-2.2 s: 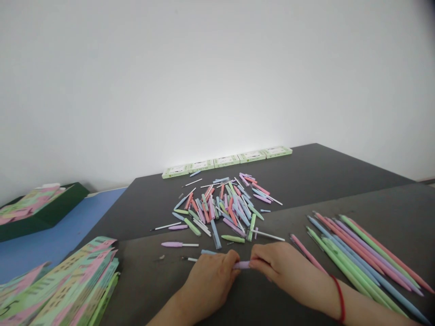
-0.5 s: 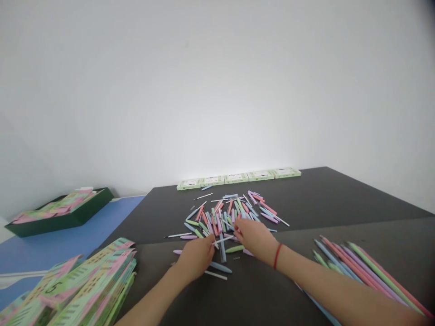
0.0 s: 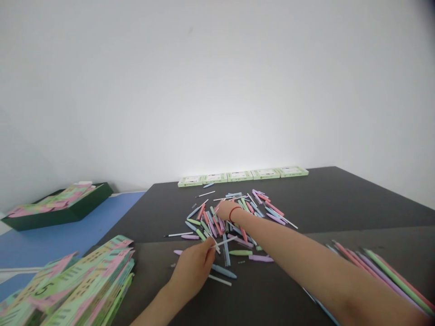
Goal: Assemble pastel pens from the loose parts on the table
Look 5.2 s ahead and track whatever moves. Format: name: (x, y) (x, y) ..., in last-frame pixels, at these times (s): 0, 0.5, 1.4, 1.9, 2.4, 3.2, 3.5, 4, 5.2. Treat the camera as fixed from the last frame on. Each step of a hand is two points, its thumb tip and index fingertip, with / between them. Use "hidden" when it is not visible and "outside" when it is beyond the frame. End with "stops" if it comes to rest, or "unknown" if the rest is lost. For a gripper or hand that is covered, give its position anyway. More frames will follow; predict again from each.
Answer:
purple pen barrel: hidden hidden (211, 271) (221, 277) hidden hidden hidden hidden hidden
white ink refill: (225, 242) (228, 243) (248, 265) (245, 262) stops
white ink refill: hidden hidden hidden (266, 303) (259, 298) (250, 285) (244, 276) (244, 277) (244, 266)
left hand: (212, 249)/(213, 256) (216, 250)/(217, 260) (213, 271)/(214, 283) (222, 279)/(227, 284) (235, 293)/(240, 292) (235, 289)/(234, 298) (231, 280)/(227, 291) (231, 281)/(228, 293) (231, 273)/(228, 288)

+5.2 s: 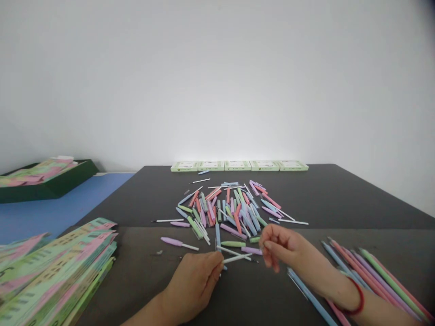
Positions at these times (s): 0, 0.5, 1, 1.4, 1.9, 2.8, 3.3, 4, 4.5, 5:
purple pen barrel: hidden hidden hidden hidden (202, 289) (205, 303) (202, 310) (207, 303) hidden hidden
purple pen grip section: (180, 224) (180, 224) (180, 224) (180, 224) (180, 224) (180, 224) (177, 225) (278, 246) (274, 260) (261, 285)
white ink refill: (235, 258) (235, 256) (235, 258) (234, 261) (230, 255) (241, 269) (244, 280) (243, 267) (246, 275) (238, 288)
left hand: (221, 265)/(217, 279) (221, 264)/(216, 278) (222, 265)/(217, 280) (223, 267)/(219, 280) (222, 270)/(231, 282) (235, 282)/(229, 300) (231, 291)/(226, 312) (235, 280)/(228, 299) (239, 282)/(233, 305) (236, 293)/(234, 306)
right hand: (260, 238)/(263, 246) (256, 247)/(259, 254) (253, 250)/(255, 256) (252, 257)/(252, 259) (244, 238)/(243, 242) (256, 235)/(255, 239) (180, 228)/(182, 225) (272, 238)/(274, 247) (270, 257)/(273, 262) (261, 289)/(260, 295)

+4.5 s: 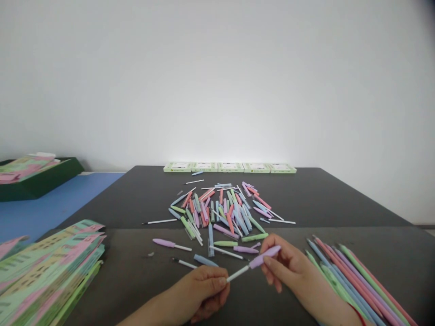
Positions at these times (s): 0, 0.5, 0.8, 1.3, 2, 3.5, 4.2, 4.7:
purple pen grip section: (264, 257) (251, 283) (251, 288) (264, 278) (306, 255) (280, 225) (243, 270) (250, 259)
white ink refill: (238, 273) (230, 287) (231, 291) (234, 280) (239, 267) (222, 243) (232, 261) (233, 261)
left hand: (231, 280)/(225, 303) (228, 292)/(225, 305) (227, 295)/(226, 302) (225, 284)/(218, 299) (224, 274)/(218, 292) (214, 252)/(211, 270) (221, 266)/(218, 282) (223, 274)/(225, 279)
right hand: (260, 255)/(263, 260) (252, 287)/(251, 292) (250, 290)/(254, 299) (257, 284)/(252, 278) (309, 247)/(311, 256) (278, 220)/(278, 225) (241, 254)/(239, 258) (248, 247)/(251, 257)

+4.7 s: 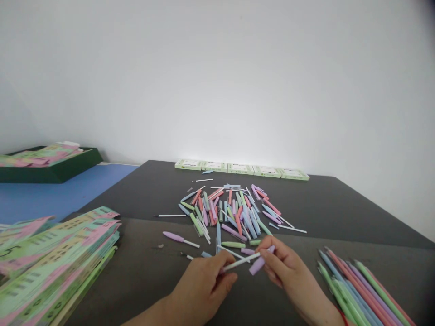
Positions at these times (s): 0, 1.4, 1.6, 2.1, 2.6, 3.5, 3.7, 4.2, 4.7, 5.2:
purple pen barrel: hidden (223, 291) (221, 286) (231, 287) (238, 284) (236, 287) (235, 288) (234, 289) hidden hidden
purple pen grip section: (262, 261) (272, 258) (271, 260) (269, 263) (257, 270) (237, 283) (237, 284) (238, 287) (239, 290) (239, 291)
white ink refill: (241, 262) (252, 284) (249, 280) (250, 278) (244, 292) (244, 309) (261, 304) (267, 307) (263, 318) (251, 305)
left hand: (231, 273)/(232, 278) (240, 297)/(239, 305) (240, 294)/(238, 303) (240, 295)/(242, 301) (245, 301)/(250, 304) (236, 289)/(241, 292) (235, 293)/(239, 296) (239, 294)/(239, 298) stops
right hand: (258, 249)/(261, 260) (270, 249)/(272, 254) (269, 250)/(272, 257) (267, 253)/(269, 260) unknown

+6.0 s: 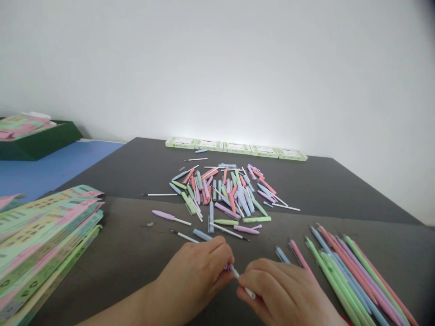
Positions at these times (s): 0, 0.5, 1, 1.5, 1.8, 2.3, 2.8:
white ink refill: (243, 283) (241, 281) (241, 275) (239, 277) (241, 278) (243, 277) (247, 272)
left hand: (228, 270)/(229, 270) (228, 269)/(227, 274) (230, 266)/(226, 272) (237, 272)/(228, 272) (236, 270)/(226, 269) (235, 270)/(226, 270) (229, 267)/(229, 267)
right hand: (243, 288)/(244, 298) (238, 275)/(237, 287) (246, 281)/(233, 278) (246, 282)/(237, 285) (248, 283)/(237, 285) (249, 282)/(238, 285) (252, 276)/(242, 279)

